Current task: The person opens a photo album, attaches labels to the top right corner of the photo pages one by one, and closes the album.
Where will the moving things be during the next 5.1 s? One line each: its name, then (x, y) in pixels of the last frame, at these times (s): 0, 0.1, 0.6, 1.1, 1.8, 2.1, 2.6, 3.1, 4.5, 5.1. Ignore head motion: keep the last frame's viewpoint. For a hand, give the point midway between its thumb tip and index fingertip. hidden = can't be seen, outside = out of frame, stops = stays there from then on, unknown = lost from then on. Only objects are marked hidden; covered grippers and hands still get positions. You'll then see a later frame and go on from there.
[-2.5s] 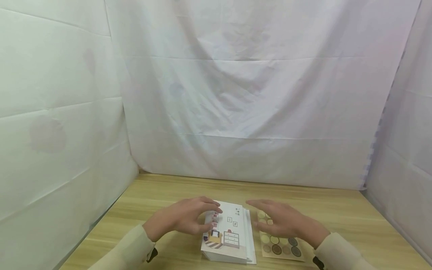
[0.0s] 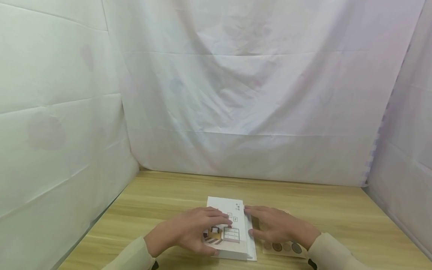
white photo album: (227, 229) (228, 228) (228, 226) (228, 226) (224, 225) (219, 225) (214, 226) (212, 227) (212, 227) (209, 229)
left hand: (226, 239) (226, 238) (223, 232) (223, 230) (205, 222) (191, 219) (181, 230) (181, 240) (196, 222) (211, 210)

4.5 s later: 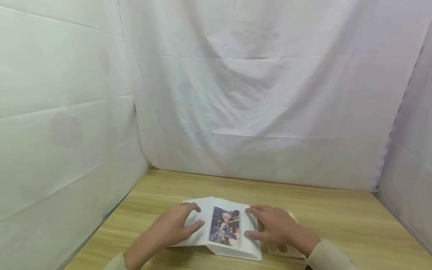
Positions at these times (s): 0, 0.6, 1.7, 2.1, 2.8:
left hand: (202, 220) (217, 209) (240, 208) (249, 209) (257, 218)
right hand: (247, 223) (258, 219) (277, 222) (284, 224) (298, 228)

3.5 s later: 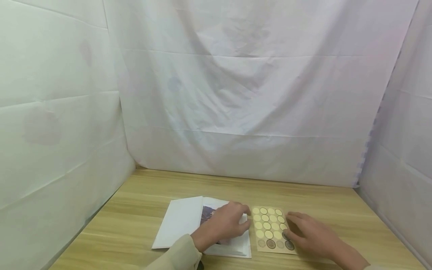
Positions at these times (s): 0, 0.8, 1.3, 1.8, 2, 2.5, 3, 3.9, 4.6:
sheet of round gold stickers: (273, 229) (273, 229) (272, 228) (272, 228) (272, 227) (274, 223) (272, 215) (268, 213) (265, 210)
left hand: (250, 222) (254, 230) (260, 235) (261, 235) (264, 232) (265, 234) (264, 214) (274, 220) (272, 215)
right hand: (286, 227) (285, 226) (282, 224) (285, 228) (282, 224) (284, 215) (288, 214) (286, 210) (279, 224)

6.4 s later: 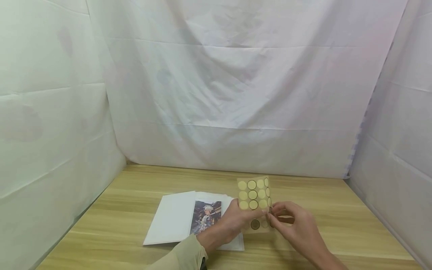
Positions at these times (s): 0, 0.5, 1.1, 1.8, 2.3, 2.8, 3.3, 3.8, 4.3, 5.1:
round gold sticker: (269, 212) (270, 213) (269, 212) (269, 212) (269, 212) (270, 210) (269, 211) (269, 210) (277, 211) (287, 206)
left hand: (268, 209) (268, 209) (267, 209) (266, 210) (263, 206) (264, 207) (267, 211) (266, 209) (257, 207) (258, 209)
right hand: (271, 217) (271, 218) (273, 218) (274, 220) (274, 216) (272, 217) (272, 219) (273, 218) (281, 216) (290, 211)

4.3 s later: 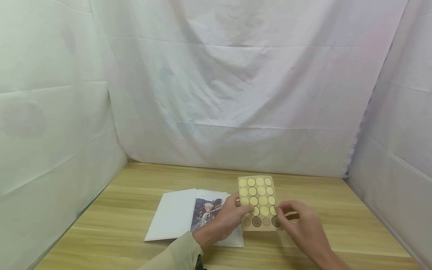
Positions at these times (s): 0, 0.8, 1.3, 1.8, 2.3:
sheet of round gold stickers: (259, 203) (261, 205) (262, 214) (267, 219) (270, 222)
round gold sticker: (276, 208) (286, 204) (281, 205) stops
left hand: (256, 205) (258, 206) (254, 213) (256, 215) (259, 227)
right hand: (280, 213) (289, 208) (287, 209) stops

